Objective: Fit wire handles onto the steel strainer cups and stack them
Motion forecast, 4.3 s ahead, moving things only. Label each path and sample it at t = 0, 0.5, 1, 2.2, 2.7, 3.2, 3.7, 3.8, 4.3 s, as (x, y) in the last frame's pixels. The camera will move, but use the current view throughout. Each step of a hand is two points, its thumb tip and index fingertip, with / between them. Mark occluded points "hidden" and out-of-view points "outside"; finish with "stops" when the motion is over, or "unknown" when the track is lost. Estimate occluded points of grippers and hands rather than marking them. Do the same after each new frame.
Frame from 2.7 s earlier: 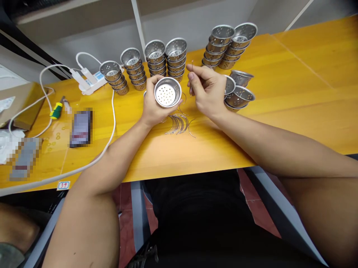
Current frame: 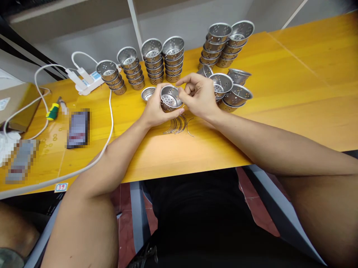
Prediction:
perforated steel strainer cup: (171, 98) (168, 96) (167, 96) (164, 91) (171, 95) (229, 31) (208, 67) stops
thin curved wire handle: (176, 89) (173, 93) (171, 95) (169, 90) (172, 95) hidden hidden hidden hidden
left hand: (181, 117)/(172, 87) (177, 111)/(172, 87) (177, 109)/(171, 87) (174, 103)/(163, 79) (179, 112)/(169, 81) (177, 107)/(170, 80) (177, 107)/(172, 84) (176, 107)/(173, 85) (168, 97)/(159, 77)
right hand: (169, 89)/(175, 89) (174, 98)/(178, 92) (170, 102)/(178, 94) (170, 97)/(167, 95) (164, 112)/(163, 86) (217, 54)/(230, 20) (204, 77)/(208, 56) (203, 78)/(205, 57) (204, 82)/(202, 59)

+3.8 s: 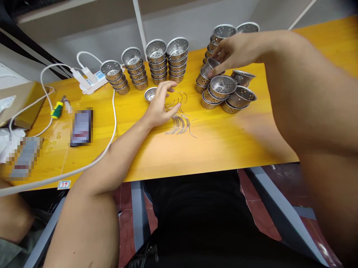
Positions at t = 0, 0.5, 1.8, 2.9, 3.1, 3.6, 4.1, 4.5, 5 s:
perforated steel strainer cup: (150, 95) (150, 95) (167, 93) (167, 93) (173, 100) (179, 103) (173, 101) stops
thin curved wire handle: hidden hidden (174, 117) (184, 93) (182, 93) (183, 94) (180, 101) (179, 100) (180, 95)
left hand: (180, 108)/(177, 86) (172, 97)/(163, 78) (174, 106)/(163, 78) (178, 107)/(166, 83) (182, 114)/(174, 88) (187, 125)/(180, 90) (182, 116)/(177, 94) (184, 114)/(178, 91) (182, 112)/(174, 87)
right hand: (207, 79)/(210, 58) (208, 84)/(206, 60) (177, 122)/(177, 124) (180, 92)/(181, 93) (178, 93)/(181, 93) (179, 93)/(178, 91) (180, 106)/(182, 103) (176, 104)/(181, 101) (181, 96)/(179, 92)

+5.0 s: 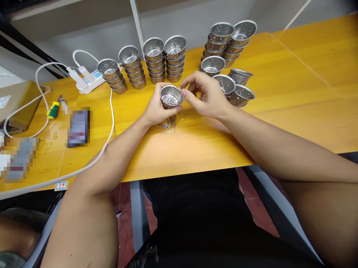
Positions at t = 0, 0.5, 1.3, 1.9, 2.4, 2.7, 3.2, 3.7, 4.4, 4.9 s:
perforated steel strainer cup: (171, 97) (170, 96) (228, 36) (217, 58) (222, 62) (228, 67) (221, 67) stops
stack of steel strainer cups: (235, 48) (235, 48) (235, 48) (235, 48) (235, 48) (235, 48) (235, 48) hidden hidden (241, 40)
left hand: (180, 110)/(172, 86) (177, 111)/(170, 85) (176, 108)/(170, 82) (176, 109)/(174, 86) (175, 109)/(173, 87) (175, 109)/(174, 89) (175, 109)/(175, 90) (175, 109)/(176, 92) (162, 93)/(156, 76) (164, 94)/(156, 77)
right hand: (178, 95)/(176, 90) (174, 109)/(171, 102) (216, 62)/(231, 18) (207, 74)/(212, 45) unknown

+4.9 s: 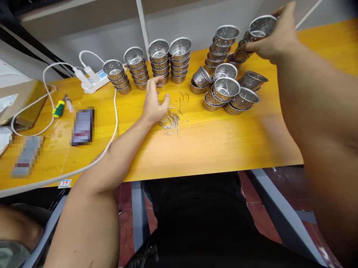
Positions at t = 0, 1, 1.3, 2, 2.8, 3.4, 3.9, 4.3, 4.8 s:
stack of steel strainer cups: (250, 43) (242, 46) (242, 47) (241, 47) (240, 49) (268, 23) (242, 6) (165, 82) (150, 81)
perforated steel strainer cup: hidden hidden hidden hidden hidden hidden hidden (166, 74) (150, 75)
left hand: (168, 96)/(162, 79) (169, 96)/(162, 81) (168, 96)/(163, 82) (168, 96)/(163, 82) (168, 96)/(164, 83) (168, 96)/(164, 82) (168, 95)/(159, 76) (172, 98)/(154, 68) (161, 87)/(143, 70)
right hand: (242, 54)/(269, 18) (229, 67)/(254, 27) (229, 72)/(272, 8) (223, 73)/(231, 44) (222, 72)/(231, 50) (245, 48)/(254, 30) (220, 48)/(224, 26) (162, 102)/(161, 82) (153, 99)/(151, 73)

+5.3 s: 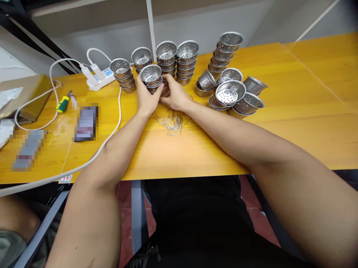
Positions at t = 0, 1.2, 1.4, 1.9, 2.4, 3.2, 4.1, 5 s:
perforated steel strainer cup: (151, 75) (170, 82) (170, 86) (174, 87) (172, 87) (171, 88) (181, 95) (178, 95)
thin curved wire handle: hidden hidden hidden (177, 118) (179, 116) (178, 112) (190, 89) (187, 89)
left hand: (162, 86)/(147, 71) (176, 94)/(163, 68) (175, 95)/(168, 76) (179, 102)/(170, 77) (177, 103)/(168, 74) (179, 101)/(168, 76) (191, 115)/(181, 82) (187, 109)/(179, 85)
right hand: (156, 99)/(155, 79) (167, 98)/(161, 91) (184, 115)/(178, 117) (179, 123)/(177, 126) (182, 120)/(180, 122) (182, 115)/(178, 116) (186, 90)/(185, 90) (186, 88)/(184, 90)

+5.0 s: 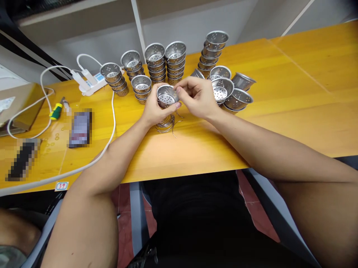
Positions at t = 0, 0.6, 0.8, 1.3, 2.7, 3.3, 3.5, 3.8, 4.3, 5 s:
perforated steel strainer cup: (167, 96) (168, 93) (169, 93) (168, 91) (165, 90) (177, 88) (207, 50) (207, 68) (201, 73) (202, 74)
left hand: (177, 109)/(168, 86) (177, 111)/(168, 83) (177, 110)/(169, 81) (175, 107)/(169, 81) (171, 105)/(164, 81) (177, 113)/(169, 80) (174, 108)/(168, 82) (172, 105)/(170, 86) (164, 92)/(152, 73) (152, 85)/(131, 71)
right hand: (172, 89)/(172, 91) (172, 105)/(174, 98) (174, 106)/(175, 99) (173, 105)/(175, 97) (167, 108)/(162, 93) (171, 103)/(170, 69) (194, 74)/(205, 31) (201, 80)/(202, 54) (193, 84)/(193, 55) (172, 117)/(163, 110)

